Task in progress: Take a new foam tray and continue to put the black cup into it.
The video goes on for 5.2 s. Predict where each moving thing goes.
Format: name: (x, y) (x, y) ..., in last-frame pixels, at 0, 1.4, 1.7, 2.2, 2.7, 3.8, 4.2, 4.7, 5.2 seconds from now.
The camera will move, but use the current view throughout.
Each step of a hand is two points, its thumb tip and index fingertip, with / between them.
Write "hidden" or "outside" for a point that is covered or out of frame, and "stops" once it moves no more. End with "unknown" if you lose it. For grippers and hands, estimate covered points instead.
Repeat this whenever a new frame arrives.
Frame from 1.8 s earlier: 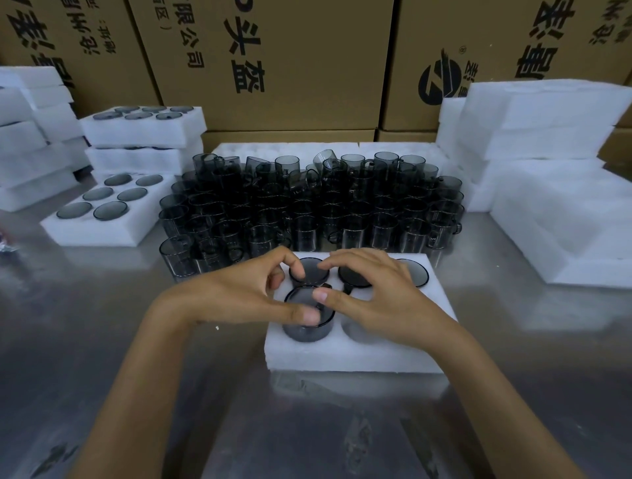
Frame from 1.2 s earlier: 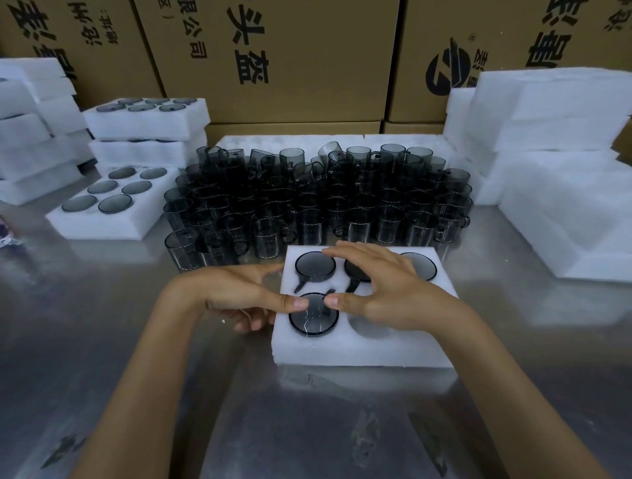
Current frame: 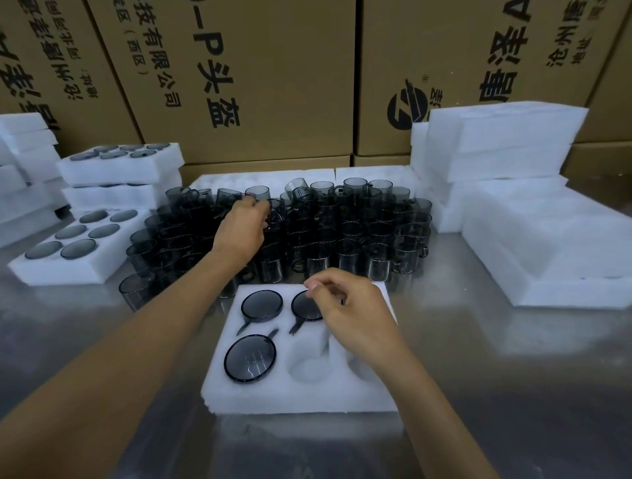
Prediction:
black glass cup: (259, 212) (299, 287) (301, 346) (308, 352) (309, 358) stops
black glass cup: hidden hidden hidden hidden hidden (350, 228) (355, 258) (339, 265) (369, 331)
left hand: (257, 220)/(259, 218) (318, 319)/(308, 260) (306, 371)/(320, 311) (305, 349)/(321, 310) (303, 361)/(316, 298) (342, 239)/(337, 230) (339, 271)/(329, 247) (321, 286)/(331, 242) (367, 352)/(373, 294)
right hand: (313, 284)/(303, 287) (332, 263)/(321, 252) (336, 263)/(322, 264) (321, 331)/(322, 288) (320, 336)/(322, 289) (399, 263)/(390, 262) (358, 276)/(363, 243) (322, 286)/(345, 248) (394, 253)/(379, 263)

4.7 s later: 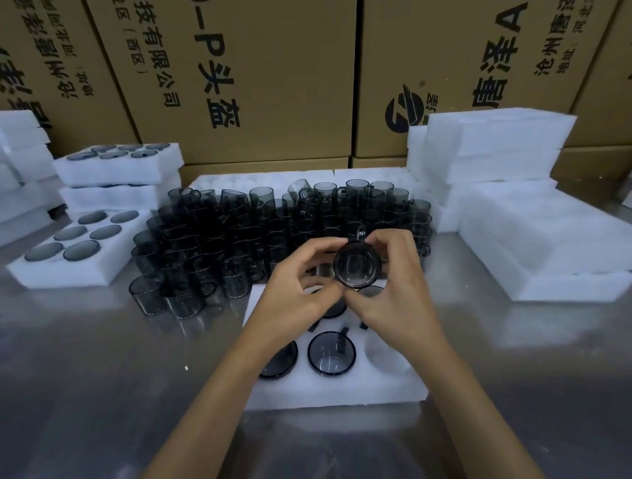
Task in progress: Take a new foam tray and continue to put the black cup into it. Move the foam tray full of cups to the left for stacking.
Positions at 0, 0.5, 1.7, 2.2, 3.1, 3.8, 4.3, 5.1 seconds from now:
white foam tray: (334, 348) (334, 348) (334, 348) (334, 348) (342, 312) (326, 222) (97, 205) (77, 230)
black glass cup: (278, 359) (278, 359) hidden hidden (284, 345) (262, 239) (95, 202) (78, 229)
black glass cup: (331, 353) (331, 353) (331, 353) (331, 353) (342, 324) (318, 218) (115, 178) (98, 211)
black glass cup: (357, 264) (389, 326) (389, 348) (388, 348) (398, 303) (373, 197) (131, 160) (114, 196)
left hand: (341, 284)/(350, 241) (391, 345)/(393, 291) (380, 339)/(373, 280) (338, 295)/(334, 263) (279, 253)/(278, 246) (254, 232)/(268, 223) (78, 199)/(79, 236) (92, 224)/(41, 265)
right hand: (339, 284)/(362, 247) (407, 252)/(392, 262) (402, 346)/(384, 277) (395, 307)/(389, 320) (396, 284)/(388, 273) (413, 246)/(379, 249) (375, 278)/(366, 279) (374, 281)/(362, 283)

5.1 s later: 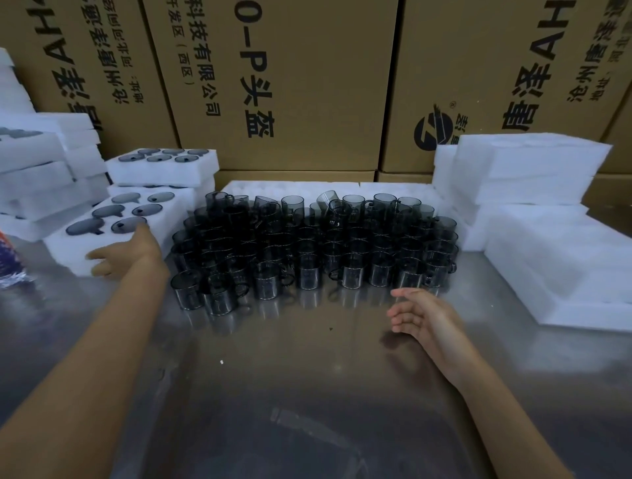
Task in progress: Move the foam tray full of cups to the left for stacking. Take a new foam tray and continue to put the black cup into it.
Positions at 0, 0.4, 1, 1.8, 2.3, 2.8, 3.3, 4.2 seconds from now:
white foam tray: (568, 249) (568, 249) (568, 249) (606, 258) (446, 222) (354, 334) (353, 335) (351, 339)
black glass cup: (220, 297) (220, 297) (220, 297) (220, 297) (220, 297) (220, 297) (219, 293) (317, 274)
left hand: (142, 222)/(93, 256) (168, 233)/(119, 243) (363, 249)/(341, 220) (584, 293)/(575, 266) (517, 308)/(499, 278) (451, 329)/(423, 309) (232, 287)/(236, 275) (322, 279)/(323, 247)
right hand: (402, 294)/(389, 295) (398, 297)/(387, 297) (450, 294)/(438, 293) (515, 301)/(505, 294) unknown

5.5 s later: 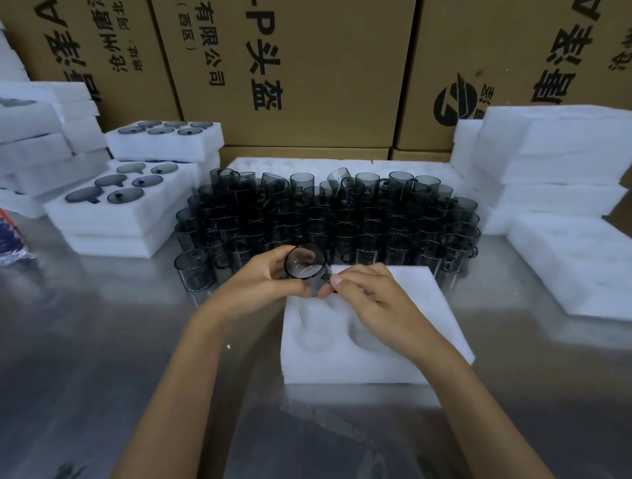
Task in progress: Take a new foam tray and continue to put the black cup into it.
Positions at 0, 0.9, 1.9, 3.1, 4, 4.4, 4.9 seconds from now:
black glass cup: (307, 269) (312, 284) (324, 283) stops
black glass cup: hidden hidden (259, 264) (354, 246) (365, 286) stops
left hand: (306, 294)/(316, 260) (307, 253)/(322, 254) (267, 268)/(269, 250) (353, 267)/(345, 215) (355, 286)/(356, 260) (331, 282)/(359, 262) (331, 278)/(354, 254)
right hand: (333, 279)/(317, 294) (327, 296)/(325, 266) (339, 293)/(326, 277) (365, 264)/(372, 276) (371, 282)/(367, 267) (372, 282)/(372, 275) (372, 281)/(373, 275)

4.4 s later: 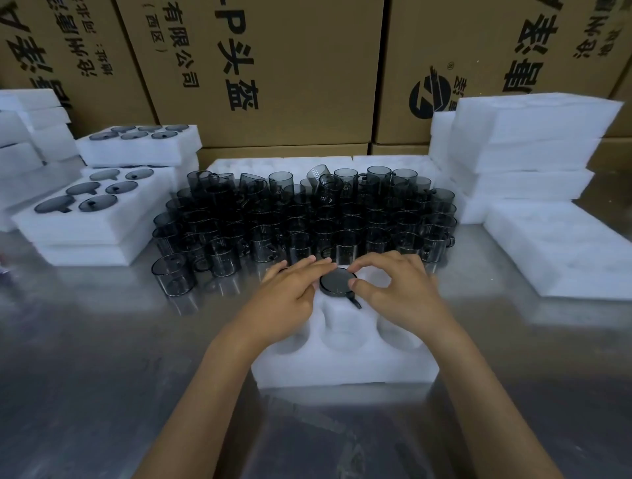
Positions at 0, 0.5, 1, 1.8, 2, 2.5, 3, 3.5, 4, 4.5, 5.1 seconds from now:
black glass cup: hidden hidden (272, 250) (273, 251) (296, 232) (345, 263) (363, 247) (367, 241) (391, 269) (391, 279) (386, 281)
left hand: (309, 279)/(337, 257) (308, 275)/(329, 250) (280, 257)/(301, 249) (284, 255)/(290, 269) (288, 230)/(295, 220) (324, 247)/(345, 241) (366, 274)/(356, 220) (352, 263)/(353, 222) (372, 284)/(383, 237) (376, 285)/(379, 248) (368, 277)/(373, 256)
right hand: (349, 276)/(348, 269) (348, 275)/(348, 269) (350, 275)/(348, 269) (349, 274)/(347, 270) (350, 275)/(345, 270) (371, 250)/(356, 244) (393, 235)/(378, 221) (388, 252)/(390, 265) (394, 285)/(398, 254) (398, 291)/(389, 266) (396, 289)/(388, 261)

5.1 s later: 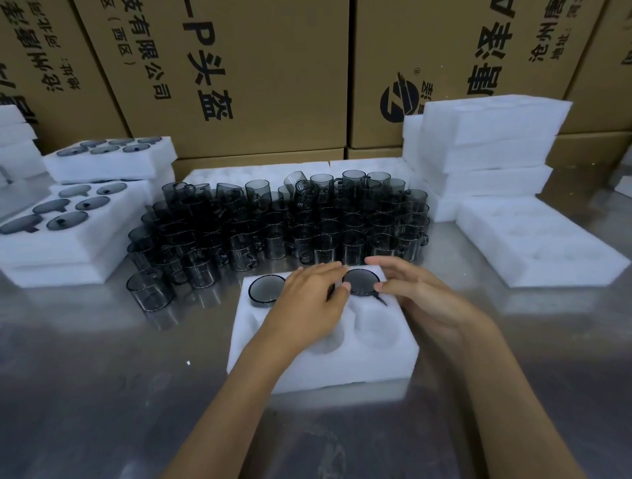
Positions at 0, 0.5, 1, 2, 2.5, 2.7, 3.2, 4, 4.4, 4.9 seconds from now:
black glass cup: (324, 250) (326, 251) (347, 239) (376, 315) (379, 319) (376, 321) stops
black glass cup: (410, 244) (410, 244) (410, 244) (410, 244) (410, 244) (410, 244) (410, 244) (410, 249) (414, 256) (351, 256)
left hand: (344, 279)/(348, 259) (320, 258)/(325, 257) (328, 257)/(338, 239) (357, 295)/(364, 289) (364, 305)/(372, 296) (358, 306)/(367, 299) (358, 308)/(362, 288) (315, 282)/(326, 273) (316, 283)/(327, 274) (350, 277)/(338, 227)
right hand: (372, 289)/(363, 263) (373, 284)/(363, 264) (338, 262)/(348, 212) (351, 334)/(377, 299) (370, 309)/(368, 302) (371, 288)/(371, 297) (402, 268)/(406, 262) (400, 261)/(398, 263) (432, 260)/(434, 271) (376, 240)/(366, 235)

